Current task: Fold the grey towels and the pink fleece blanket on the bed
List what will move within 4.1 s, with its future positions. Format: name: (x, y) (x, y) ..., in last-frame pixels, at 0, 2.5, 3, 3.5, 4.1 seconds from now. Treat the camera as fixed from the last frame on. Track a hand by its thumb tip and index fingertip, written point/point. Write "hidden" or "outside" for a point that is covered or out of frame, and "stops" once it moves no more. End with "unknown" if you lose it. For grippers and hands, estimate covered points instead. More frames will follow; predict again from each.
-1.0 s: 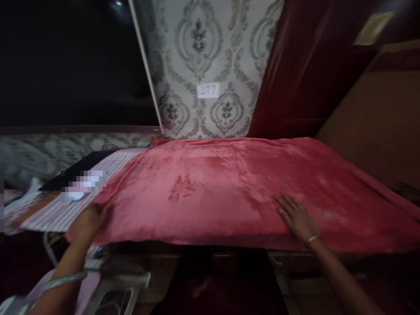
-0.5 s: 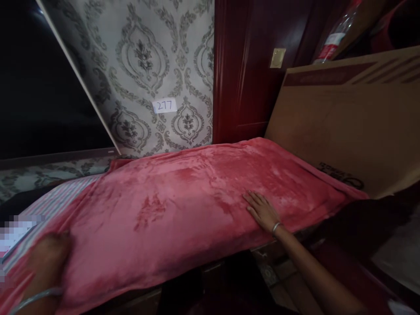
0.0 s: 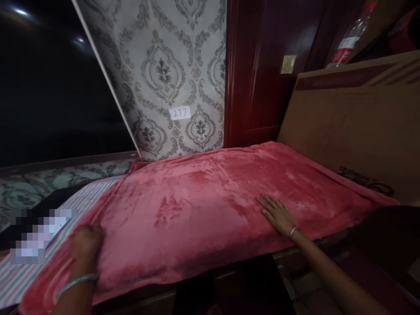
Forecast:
pink fleece blanket: (207, 206) (187, 182) (187, 183) (205, 192) (213, 191)
left hand: (99, 223)/(95, 231) (121, 187)/(119, 190) (122, 191)/(117, 195) (116, 197)/(112, 197) (145, 198)/(143, 192)

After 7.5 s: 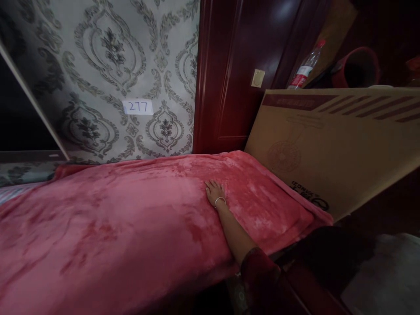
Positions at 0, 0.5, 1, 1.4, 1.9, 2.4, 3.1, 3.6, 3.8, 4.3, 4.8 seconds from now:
pink fleece blanket: (161, 219) (161, 219) (161, 219) (161, 219) (159, 215) (157, 213) (159, 213) (152, 206) (153, 207) (152, 208) (150, 213)
right hand: (207, 189)/(205, 183) (207, 188)/(205, 182) (207, 189)/(205, 183) (204, 191)/(203, 185) (189, 190)/(188, 190) (190, 190)/(190, 191) (191, 188)/(190, 190) (195, 180)/(194, 183) (194, 182)/(192, 184) (196, 181)/(195, 184) (198, 182)/(199, 182)

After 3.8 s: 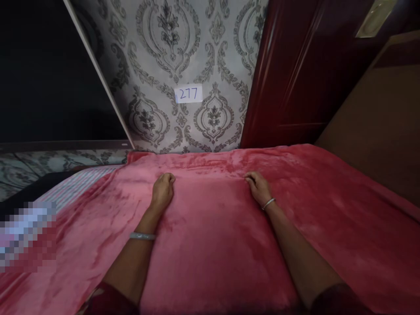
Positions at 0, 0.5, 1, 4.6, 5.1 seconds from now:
pink fleece blanket: (220, 214) (220, 217) (211, 229) outside (217, 293)
left hand: (171, 179)/(172, 182) (172, 180)/(174, 184) (162, 184)/(166, 186) (144, 223)/(130, 220) (114, 244)/(118, 227)
right hand: (246, 178)/(242, 180) (248, 177)/(247, 180) (252, 178)/(251, 178) (356, 185)/(344, 187) unknown

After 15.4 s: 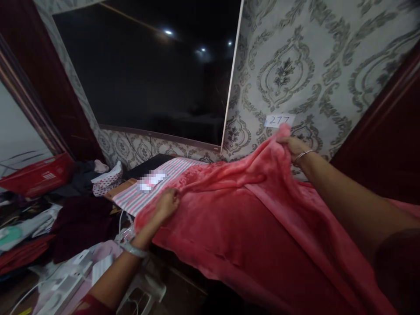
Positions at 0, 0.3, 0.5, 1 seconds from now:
pink fleece blanket: (262, 223) (269, 217) (268, 207) (270, 221)
left hand: (180, 201)/(182, 196) (232, 195)/(234, 193) (235, 166)/(235, 163) (180, 191)/(178, 192)
right hand: (276, 142)/(276, 140) (268, 144)/(266, 143) (276, 122)/(273, 120) (201, 209)/(195, 203)

